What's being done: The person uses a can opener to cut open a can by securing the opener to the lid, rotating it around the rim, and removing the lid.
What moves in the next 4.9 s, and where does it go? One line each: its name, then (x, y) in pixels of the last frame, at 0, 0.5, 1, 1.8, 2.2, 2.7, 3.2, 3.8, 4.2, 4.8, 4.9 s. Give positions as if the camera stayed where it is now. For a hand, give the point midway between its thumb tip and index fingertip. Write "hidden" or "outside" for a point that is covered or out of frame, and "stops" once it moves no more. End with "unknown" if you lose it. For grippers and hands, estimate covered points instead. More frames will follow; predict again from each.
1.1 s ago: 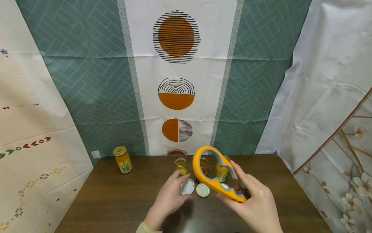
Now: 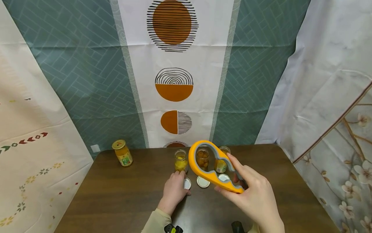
orange and gray jar opener: (214, 168) (214, 168) (213, 167) (214, 166) (215, 167) (213, 167) (209, 169) (199, 182) (199, 185) (200, 179) (199, 180)
glass jar of orange fruit with green label: (123, 155) (123, 155) (123, 155) (123, 155) (122, 153) (125, 156) (160, 168) (197, 197) (198, 199) (196, 194) (196, 194)
gold lid with white underside: (119, 144) (119, 144) (119, 144) (119, 144) (119, 145) (122, 148) (158, 159) (202, 183) (203, 185) (204, 180) (204, 180)
left hand: (187, 188) (186, 189) (181, 187) (115, 151) (120, 150) (127, 154) (166, 166) (206, 190) (207, 194) (207, 189) (207, 189)
right hand: (221, 174) (220, 174) (219, 173) (219, 173) (220, 173) (219, 174) (214, 175) (205, 186) (204, 186) (203, 182) (202, 183)

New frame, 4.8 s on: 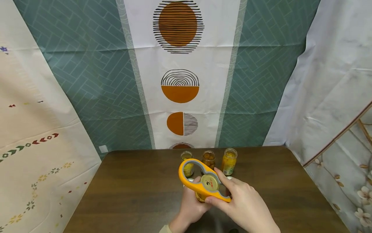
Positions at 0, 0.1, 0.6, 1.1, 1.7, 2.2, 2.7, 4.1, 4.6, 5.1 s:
orange and gray jar opener: (205, 182) (205, 182) (203, 184) (204, 192) (203, 197) (204, 197) (205, 193) (217, 175) stops
glass jar of orange fruit with green label: (202, 197) (201, 197) (202, 199) (204, 209) (205, 216) (207, 218) (208, 213) (167, 168) (165, 166) (165, 164)
gold lid with white underside: (210, 183) (210, 183) (208, 184) (208, 193) (209, 198) (210, 199) (211, 194) (222, 178) stops
left hand: (213, 191) (212, 191) (212, 197) (210, 210) (210, 212) (210, 212) (211, 211) (173, 168) (168, 166) (165, 165)
right hand: (208, 184) (208, 186) (208, 189) (208, 198) (210, 202) (210, 204) (213, 199) (223, 183) stops

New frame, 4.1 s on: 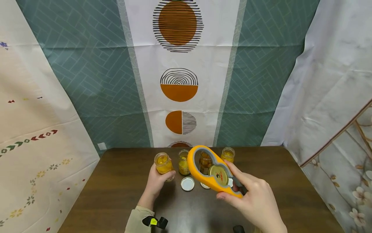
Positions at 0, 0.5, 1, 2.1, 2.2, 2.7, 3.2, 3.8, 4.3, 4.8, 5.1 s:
orange and gray jar opener: (214, 173) (213, 174) (214, 173) (213, 174) (213, 174) (212, 174) (201, 186) (203, 189) (203, 188) (208, 181) (210, 181)
gold lid with white underside: (219, 176) (217, 177) (219, 176) (217, 177) (218, 177) (217, 177) (207, 187) (209, 190) (209, 189) (210, 185) (207, 184)
left hand: (171, 166) (167, 165) (163, 163) (158, 159) (154, 156) (164, 157) (201, 178) (206, 180) (206, 179) (207, 178) (204, 177)
right hand: (220, 181) (218, 182) (220, 182) (218, 182) (219, 181) (218, 182) (208, 191) (210, 194) (210, 192) (216, 187) (218, 186)

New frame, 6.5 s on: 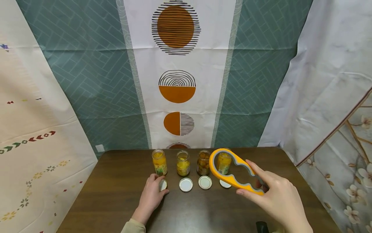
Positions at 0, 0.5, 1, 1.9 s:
orange and gray jar opener: (235, 173) (238, 171) (243, 167) (274, 175)
right hand: (242, 178) (244, 177) (249, 172) (277, 184)

